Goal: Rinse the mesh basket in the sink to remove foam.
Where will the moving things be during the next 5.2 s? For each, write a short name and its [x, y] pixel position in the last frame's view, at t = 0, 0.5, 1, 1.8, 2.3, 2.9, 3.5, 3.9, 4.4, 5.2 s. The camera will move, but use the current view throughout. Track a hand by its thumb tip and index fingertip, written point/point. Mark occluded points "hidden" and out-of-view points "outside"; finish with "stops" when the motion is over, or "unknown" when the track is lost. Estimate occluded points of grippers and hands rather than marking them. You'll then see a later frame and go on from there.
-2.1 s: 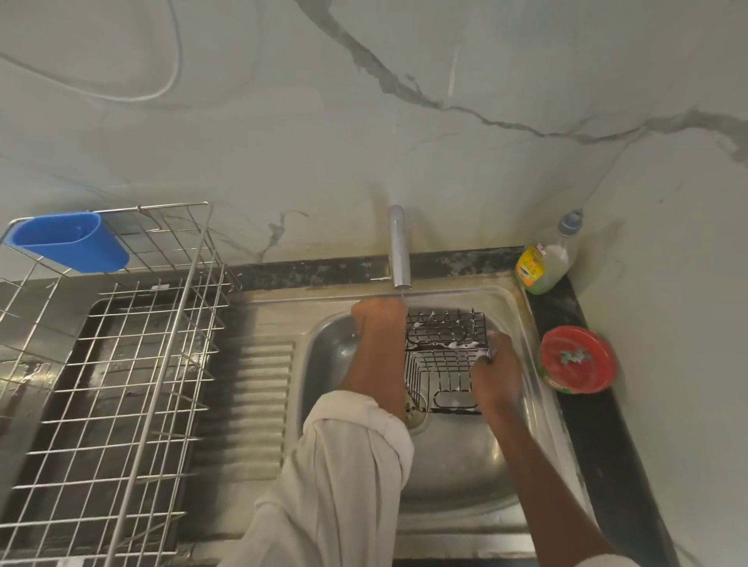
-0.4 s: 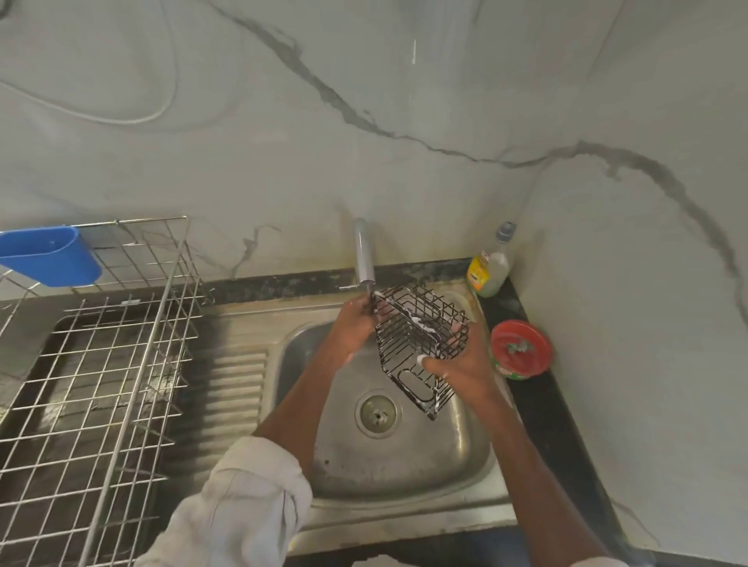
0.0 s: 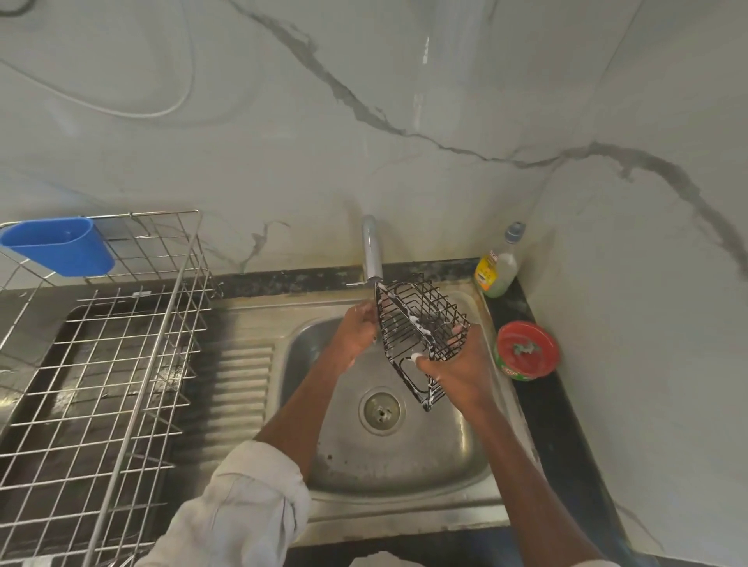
black wire mesh basket: [421, 339] [418, 345] [413, 346] [417, 345] [380, 352] [391, 352] [425, 347] [408, 345] [392, 343] [384, 352]
left hand: [371, 336]/[379, 316] [368, 335]/[379, 320] [364, 335]/[372, 310] [388, 306]/[399, 309] [357, 321]/[369, 322] [372, 308]/[362, 296] [421, 282]/[414, 314] [377, 278]/[386, 296] [380, 301]/[373, 307] [357, 307]/[357, 321]
right hand: [415, 361]/[448, 332] [411, 360]/[447, 329] [405, 364]/[444, 329] [390, 359]/[440, 342] [407, 340]/[427, 304] [396, 328]/[414, 344] [424, 317]/[442, 334] [405, 318]/[422, 333] [391, 321]/[408, 335] [379, 329]/[399, 342]

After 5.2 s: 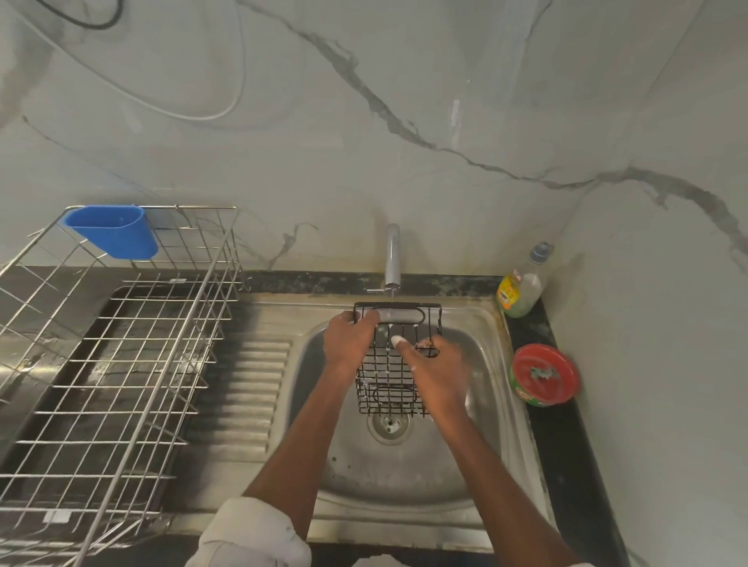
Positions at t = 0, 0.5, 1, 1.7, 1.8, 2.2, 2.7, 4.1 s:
black wire mesh basket: [395, 358] [411, 354] [400, 360] [436, 363] [435, 361] [414, 357] [397, 356] [391, 355]
left hand: [373, 312]/[372, 325] [393, 306]/[393, 317] [391, 312]/[395, 312] [451, 310]/[447, 313] [441, 309]/[437, 310] [400, 298]/[405, 304] [399, 319]/[384, 308] [363, 298]/[375, 298]
right hand: [392, 334]/[411, 350] [414, 346]/[449, 337] [407, 373]/[437, 317] [424, 355]/[472, 339] [422, 357]/[474, 339] [399, 361]/[444, 338] [383, 362]/[431, 340] [419, 342]/[411, 348]

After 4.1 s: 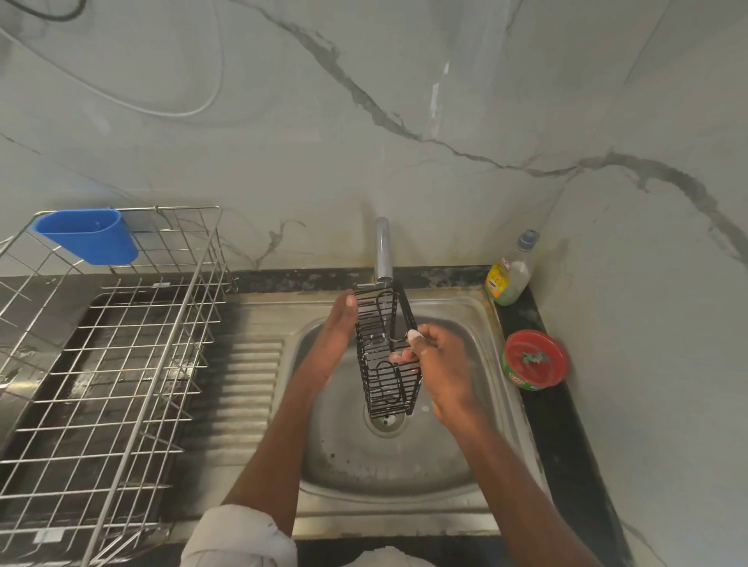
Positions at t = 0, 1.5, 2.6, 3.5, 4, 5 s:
black wire mesh basket: [387, 348] [389, 355] [362, 363] [372, 358] [388, 355] [398, 351]
left hand: [355, 293]/[367, 292] [365, 343]/[369, 330] [360, 387]/[331, 343] [348, 374]/[344, 327] [370, 349]/[368, 323] [364, 301]/[361, 287]
right hand: [414, 334]/[406, 340] [404, 334]/[401, 337] [374, 287]/[380, 281] [362, 274]/[367, 281] [399, 291]/[399, 293] [376, 332]/[414, 302]

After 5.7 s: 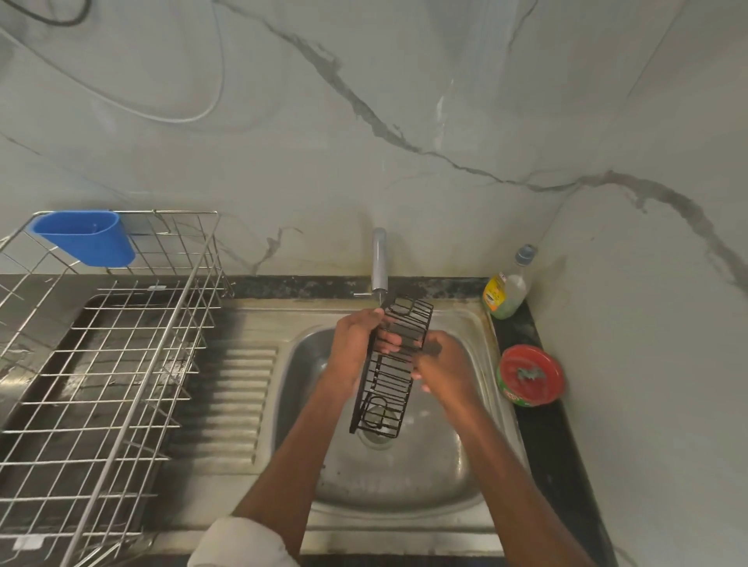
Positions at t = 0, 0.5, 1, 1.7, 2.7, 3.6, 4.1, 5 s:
black wire mesh basket: [392, 366] [378, 382] [387, 388] [351, 356] [337, 359] [335, 360] [352, 357] [367, 365]
left hand: [378, 315]/[391, 323] [348, 345]/[363, 350] [341, 336]/[349, 326] [302, 336]/[314, 328] [310, 358]/[288, 328] [320, 362]/[291, 329] [341, 361]/[307, 326] [341, 360]/[337, 325]
right hand: [413, 361]/[412, 346] [402, 361]/[395, 373] [411, 343]/[409, 367] [375, 306]/[384, 297] [376, 338]/[364, 292] [372, 319]/[364, 305] [393, 332]/[382, 318] [418, 350]/[410, 334]

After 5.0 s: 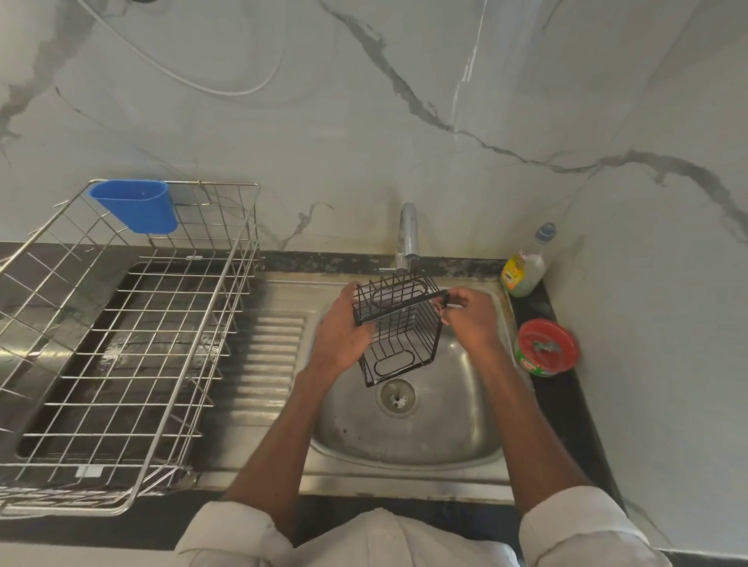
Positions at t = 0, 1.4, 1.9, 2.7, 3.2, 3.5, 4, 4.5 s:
black wire mesh basket: [397, 326] [400, 316] [425, 317] [447, 319] [425, 330] [414, 317] [424, 323] [432, 322]
left hand: [373, 320]/[371, 288] [358, 307]/[357, 268] [398, 290]/[399, 261] [416, 275]/[420, 267] [390, 293]/[391, 271] [387, 292]/[373, 267] [403, 265]/[428, 281] [423, 263]/[429, 273]
right hand: [444, 315]/[438, 299] [439, 317]/[446, 276] [460, 323]/[470, 275] [455, 326]/[480, 293] [417, 340]/[443, 311] [404, 326]/[432, 296] [424, 315]/[441, 303] [442, 323]/[443, 311]

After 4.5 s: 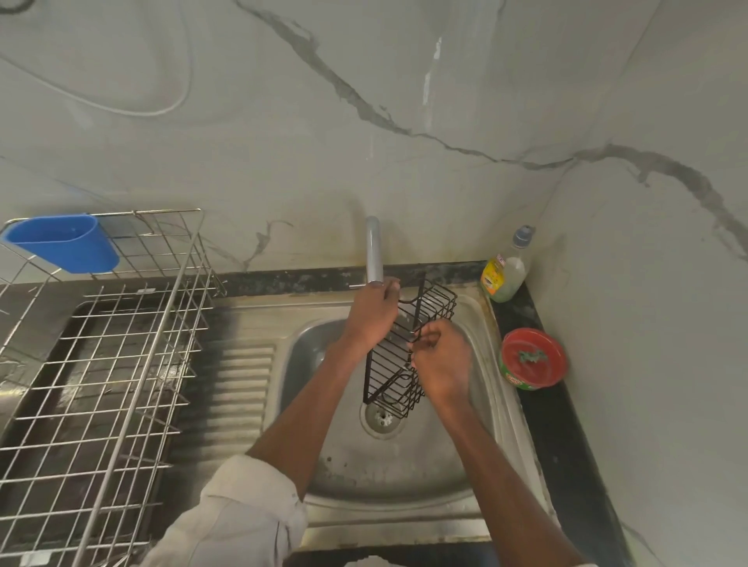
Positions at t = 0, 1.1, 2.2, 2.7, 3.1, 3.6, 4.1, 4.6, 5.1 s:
black wire mesh basket: [407, 348] [408, 351] [386, 346] [400, 341] [393, 341] [364, 345] [341, 360] [328, 356] [355, 353]
left hand: [392, 284]/[401, 293] [382, 306]/[388, 300] [343, 324]/[348, 310] [354, 320]/[363, 300] [347, 326]/[348, 297] [321, 352]/[307, 304] [320, 374]/[286, 343] [334, 373]/[281, 349] [332, 358]/[315, 321]
right hand: [418, 349]/[417, 336] [442, 369]/[440, 338] [412, 337]/[434, 304] [436, 336]/[457, 305] [434, 338]/[446, 308] [408, 326]/[405, 295] [376, 316]/[363, 293] [353, 299]/[346, 287] [394, 322]/[393, 303]

